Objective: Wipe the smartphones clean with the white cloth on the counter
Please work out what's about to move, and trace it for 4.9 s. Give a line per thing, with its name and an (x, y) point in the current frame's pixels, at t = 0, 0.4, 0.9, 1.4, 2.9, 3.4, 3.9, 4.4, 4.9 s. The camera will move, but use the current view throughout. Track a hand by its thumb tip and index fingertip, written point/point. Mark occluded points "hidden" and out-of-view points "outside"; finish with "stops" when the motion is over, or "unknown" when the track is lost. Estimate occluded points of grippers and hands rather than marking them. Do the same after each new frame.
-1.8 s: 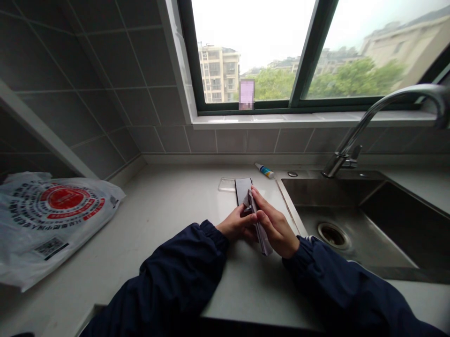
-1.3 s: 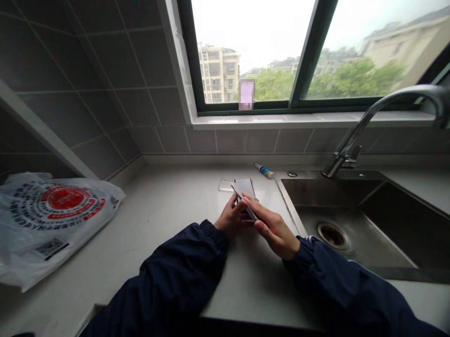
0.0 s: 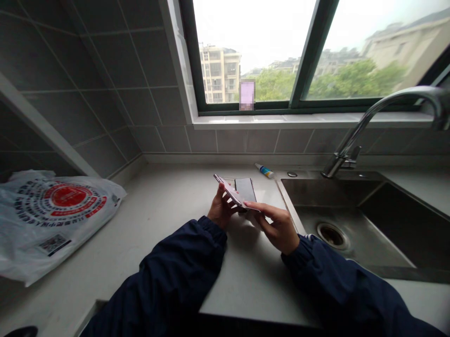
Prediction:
white-edged smartphone: (229, 191) (218, 192) (222, 189) stops
white cloth: (250, 213) (245, 218) (240, 224) (240, 226) (239, 229) (238, 230) (238, 231) (238, 231) (241, 232)
left hand: (223, 182)/(231, 185) (213, 178)/(222, 185) (214, 180)/(224, 179) (215, 184)/(220, 182) (230, 200)/(219, 180) (228, 201)/(217, 177) (228, 201)/(215, 177) (228, 200)/(216, 179) (229, 201)/(218, 179)
right hand: (255, 213)/(245, 205) (255, 215)/(246, 209) (252, 219)/(243, 214) (250, 222)/(240, 217) (250, 225)/(240, 220) stops

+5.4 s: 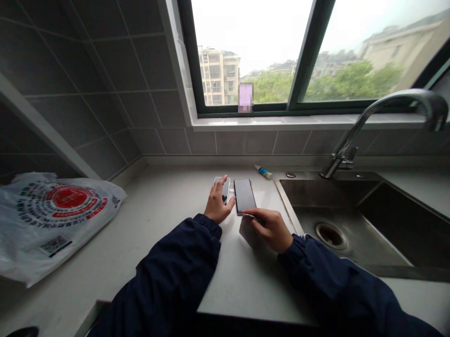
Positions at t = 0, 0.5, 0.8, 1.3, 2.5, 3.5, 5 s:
large black smartphone: (245, 197) (245, 197) (245, 196) (242, 197) (241, 202) (240, 206) (234, 201)
white cloth: (248, 230) (252, 224) (251, 219) (248, 216) (253, 224) (268, 208) (261, 209)
left hand: (234, 198)/(228, 177) (239, 199)/(232, 182) (235, 197)/(231, 182) (233, 196)/(229, 184) (236, 190)/(253, 195) (234, 192)/(251, 194) (225, 187)/(244, 191)
right hand: (250, 218)/(242, 213) (252, 207)/(249, 205) (252, 204)/(249, 205) (252, 205)/(250, 205) (249, 209)/(244, 208) (272, 188)/(270, 191) (261, 199)/(250, 195)

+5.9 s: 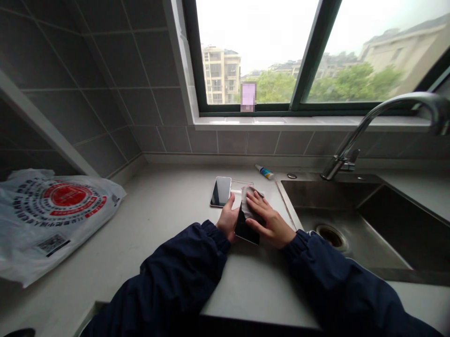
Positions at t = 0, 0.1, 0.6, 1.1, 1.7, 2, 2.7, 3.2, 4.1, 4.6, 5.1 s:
large black smartphone: (250, 217) (249, 218) (252, 222) (252, 223) (246, 212) (244, 210) (243, 210) (251, 220) (251, 219) (244, 210) (251, 220)
white cloth: (249, 202) (249, 202) (253, 201) (250, 206) (242, 217) (241, 223) (240, 227) (247, 214) (247, 216) (240, 219) (254, 205)
left hand: (235, 193)/(264, 199) (234, 193)/(262, 196) (240, 197)/(264, 202) (238, 196)/(257, 194) (227, 194)/(257, 199) (222, 192)/(256, 204) (220, 191)/(253, 199) (235, 193)/(262, 195) (239, 192)/(261, 194) (223, 190)/(253, 193) (240, 193)/(259, 191)
right hand: (249, 219)/(246, 196) (249, 220)/(244, 198) (252, 215)/(252, 190) (248, 222)/(248, 194) (242, 237)/(236, 205) (244, 245)/(232, 212) (243, 247)/(230, 217) (247, 220)/(243, 196) (246, 223)/(241, 198) (241, 238)/(233, 211) (251, 213)/(254, 189)

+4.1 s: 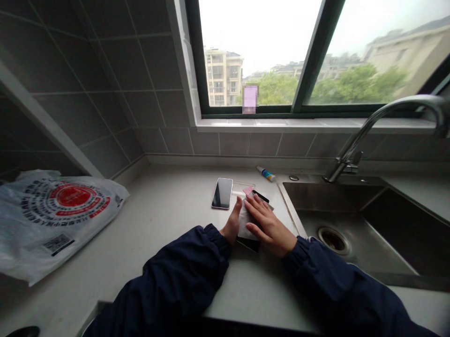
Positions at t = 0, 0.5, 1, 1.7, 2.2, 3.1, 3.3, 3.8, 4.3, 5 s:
large black smartphone: (252, 221) (245, 212) (252, 222) (242, 211) (243, 210) (251, 222) (249, 217) (245, 212) (247, 215) (249, 220)
white cloth: (248, 218) (241, 221) (256, 207) (246, 219) (243, 217) (247, 214) (243, 220) (241, 223) (243, 222) (249, 211)
left hand: (240, 194)/(262, 196) (224, 192)/(254, 195) (241, 195)/(260, 193) (224, 190)/(247, 190) (228, 189)/(251, 191) (235, 193)/(258, 192) (231, 192)/(257, 193) (223, 192)/(248, 194) (227, 192)/(255, 194) (231, 193)/(254, 194)
right hand: (247, 225)/(243, 200) (242, 240)/(234, 212) (252, 215)/(255, 191) (247, 231)/(238, 211) (248, 226)/(237, 215) (248, 223)/(244, 201) (246, 229)/(239, 206) (243, 239)/(232, 217) (245, 230)/(238, 209) (249, 223)/(240, 209)

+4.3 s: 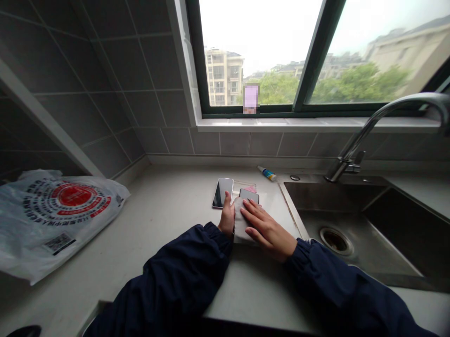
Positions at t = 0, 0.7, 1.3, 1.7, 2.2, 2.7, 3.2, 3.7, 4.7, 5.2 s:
large black smartphone: (247, 215) (250, 221) (252, 228) (251, 220) (246, 214) (249, 216) (252, 224) (251, 221) (246, 212) (252, 222)
white cloth: (244, 222) (250, 211) (253, 213) (248, 214) (242, 226) (244, 223) (252, 211) (249, 213) (243, 222) (252, 210)
left hand: (228, 192)/(256, 194) (232, 192)/(255, 194) (240, 193)/(261, 193) (232, 193)/(254, 194) (223, 191)/(254, 197) (229, 191)/(258, 196) (237, 194)/(260, 192) (235, 193)/(258, 193) (224, 191)/(255, 197) (234, 192)/(257, 193)
right hand: (246, 230)/(239, 209) (250, 223)/(241, 209) (252, 221)/(248, 197) (247, 231)/(240, 205) (244, 246)/(230, 223) (246, 233)/(236, 213) (249, 222)/(246, 199) (247, 225)/(243, 201) (242, 241)/(231, 221) (250, 220)/(246, 199)

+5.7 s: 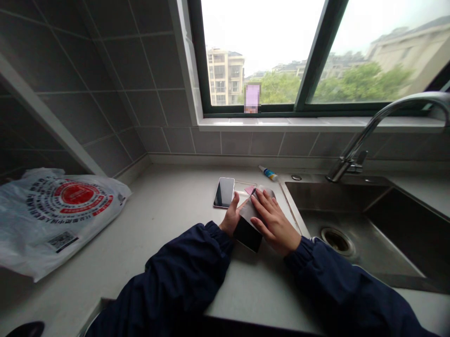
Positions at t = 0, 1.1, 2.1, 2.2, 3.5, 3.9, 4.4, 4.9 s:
large black smartphone: (254, 221) (251, 213) (254, 222) (252, 219) (253, 218) (250, 217) (246, 212) (249, 215)
white cloth: (255, 208) (247, 223) (253, 212) (249, 215) (257, 209) (252, 215) (250, 226) (248, 217)
left hand: (238, 191)/(261, 191) (228, 191)/(261, 197) (235, 192)/(260, 192) (233, 192)/(259, 193) (233, 191)/(259, 193) (231, 189)/(259, 192) (226, 190)/(255, 197) (232, 189)/(260, 194)
right hand: (251, 219)/(251, 195) (247, 234)/(236, 215) (249, 224)/(245, 200) (248, 228)/(242, 205) (257, 215)/(249, 201) (250, 228)/(241, 210) (247, 254)/(233, 230) (248, 236)/(236, 217)

